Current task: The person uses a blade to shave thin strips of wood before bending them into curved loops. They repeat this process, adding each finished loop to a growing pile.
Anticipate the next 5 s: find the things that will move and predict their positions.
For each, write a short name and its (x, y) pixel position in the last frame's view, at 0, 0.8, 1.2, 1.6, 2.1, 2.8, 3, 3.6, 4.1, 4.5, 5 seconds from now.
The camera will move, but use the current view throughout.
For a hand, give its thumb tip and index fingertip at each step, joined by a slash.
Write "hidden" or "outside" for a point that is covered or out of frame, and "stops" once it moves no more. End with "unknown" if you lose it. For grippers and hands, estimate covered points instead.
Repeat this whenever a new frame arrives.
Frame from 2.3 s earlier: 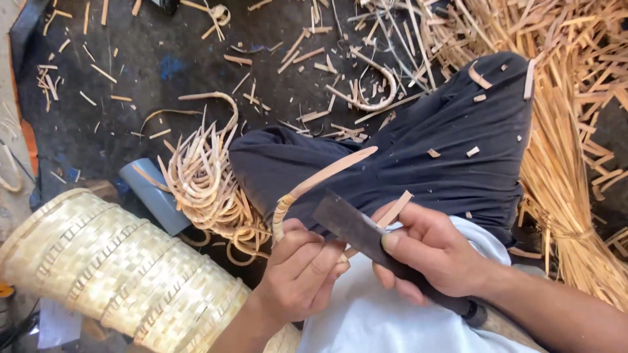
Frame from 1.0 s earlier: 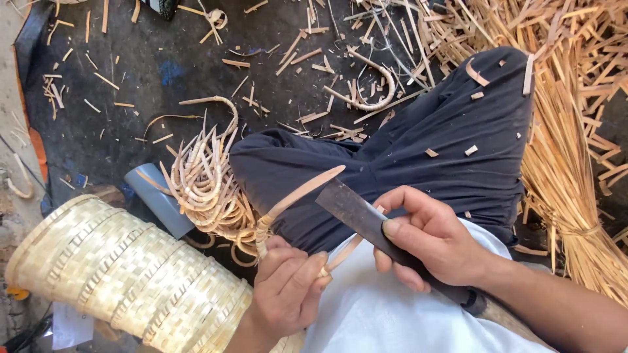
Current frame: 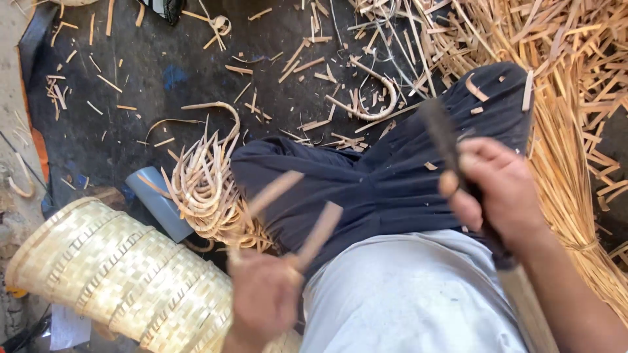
dark broad knife with wooden handle: (469, 191) (498, 169) (496, 171) (447, 197) (414, 216) (390, 256) (378, 260) (412, 221) (376, 235) (348, 230) (348, 219)
U-shaped wooden strip with wrapped middle: (391, 106) (388, 101) (318, 106) (332, 201) (338, 270) (324, 296) (320, 291) (312, 291) (382, 198) (383, 207) (384, 210)
left hand: (291, 270)/(286, 264) (389, 123)/(387, 107) (326, 127)/(326, 118) (343, 203)/(348, 193) (352, 216)/(368, 205) (342, 221)/(348, 229) (342, 226)/(350, 224) (334, 225)/(353, 225) (332, 202)/(343, 201) (334, 195)/(342, 195) (328, 194)/(336, 193)
right hand: (462, 160)/(451, 158) (506, 109)/(494, 105) (501, 110)/(487, 107) (440, 150)/(417, 143) (409, 182)/(394, 185) (382, 231)/(367, 205) (372, 238)/(360, 213) (411, 199)/(398, 192) (380, 225)/(368, 206) (384, 250)/(363, 226) (379, 242)/(359, 223)

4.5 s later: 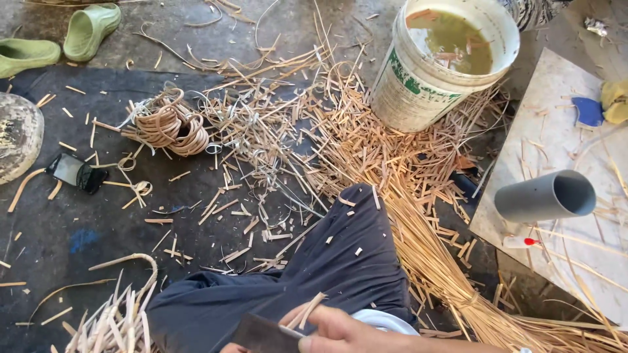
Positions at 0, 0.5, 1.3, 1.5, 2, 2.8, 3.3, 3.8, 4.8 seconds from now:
dark broad knife with wooden handle: (273, 336) (273, 330) (318, 337) outside (399, 248) (333, 351) outside (366, 282) outside
U-shaped wooden strip with wrapped middle: (304, 314) (300, 311) outside outside outside outside outside outside outside
left hand: (262, 327)/(271, 324) (255, 324)/(263, 321) (277, 319)/(290, 314) (264, 335)/(279, 330) outside (255, 335)/(271, 342) outside/(292, 349) outside outside
right hand: (305, 341)/(286, 330) (303, 341)/(284, 333) (317, 323)/(300, 302) (298, 340)/(283, 322) (379, 249)/(375, 260) (325, 338)/(301, 323) (315, 352)/(291, 332) (357, 280)/(341, 278) outside/(293, 341)

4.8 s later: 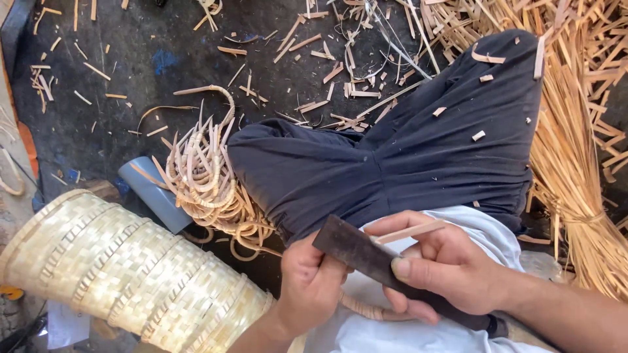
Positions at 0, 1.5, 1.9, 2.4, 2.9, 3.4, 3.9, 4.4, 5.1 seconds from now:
dark broad knife with wooden handle: (394, 275) (536, 196) (398, 260) (403, 239) (389, 265) (419, 232) (502, 205) (392, 259) (427, 226)
U-shaped wooden strip with wrapped middle: (355, 306) (292, 318) (333, 295) (324, 311) (320, 307) (318, 308) (302, 324) (315, 313) (322, 255)
left hand: (346, 246)/(361, 243) (290, 258)/(304, 251) (329, 228)/(335, 243) (309, 260)/(325, 259) (313, 253)/(331, 253) (302, 252)/(317, 252) (291, 272)/(305, 269) (306, 265)/(323, 262) (292, 195)/(309, 189)
right hand: (400, 266)/(367, 232) (498, 183)/(482, 187) (397, 246)/(381, 226) (422, 219)/(408, 213) (392, 252)/(373, 239) (430, 221)/(409, 203) (494, 186)/(474, 183) (390, 240)/(358, 241) (433, 209)/(406, 208)

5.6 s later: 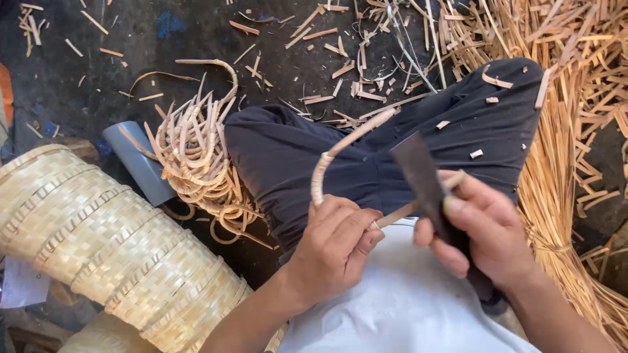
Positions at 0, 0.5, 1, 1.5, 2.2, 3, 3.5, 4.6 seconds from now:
dark broad knife with wooden handle: (446, 221) (394, 259) (415, 239) (390, 265) (465, 219) (485, 209) (418, 240) (407, 245)
U-shaped wooden strip with wrapped middle: (317, 188) (300, 207) (264, 218) (299, 207) (251, 207) (242, 231) (299, 191) (276, 217)
left hand: (379, 235)/(378, 216) (368, 249)/(365, 234) (326, 260)/(324, 259) (363, 259)/(366, 241) (327, 246)/(323, 238) (323, 279)/(318, 266) (367, 247)/(362, 216) (336, 263)/(333, 250)
right hand: (455, 200)/(425, 179) (402, 244)/(379, 230) (422, 234)/(402, 220) (399, 250)/(376, 240) (469, 213)/(450, 196) (479, 203)/(473, 213) (426, 225)/(403, 212) (429, 222)/(411, 230)

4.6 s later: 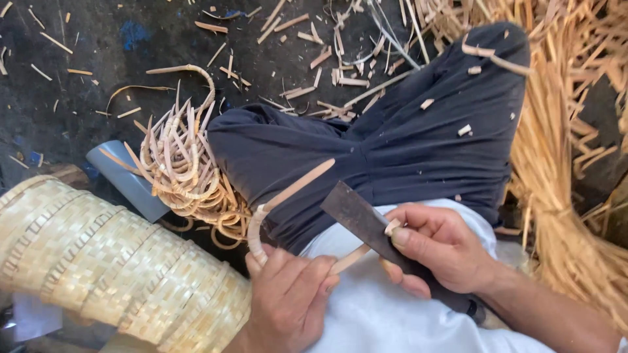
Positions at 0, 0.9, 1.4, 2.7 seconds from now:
dark broad knife with wooden handle: (392, 249) (387, 261) (425, 210) (392, 257)
U-shaped wooden strip with wrapped middle: (254, 238) (259, 231) (211, 240) (258, 232)
left hand: (320, 278)/(316, 265) (337, 270)/(336, 254) (290, 276)/(288, 275) (337, 269)/(331, 259)
right hand: (412, 224)/(395, 233) (390, 247)/(375, 243) (435, 208)/(422, 201) (392, 241)/(368, 240)

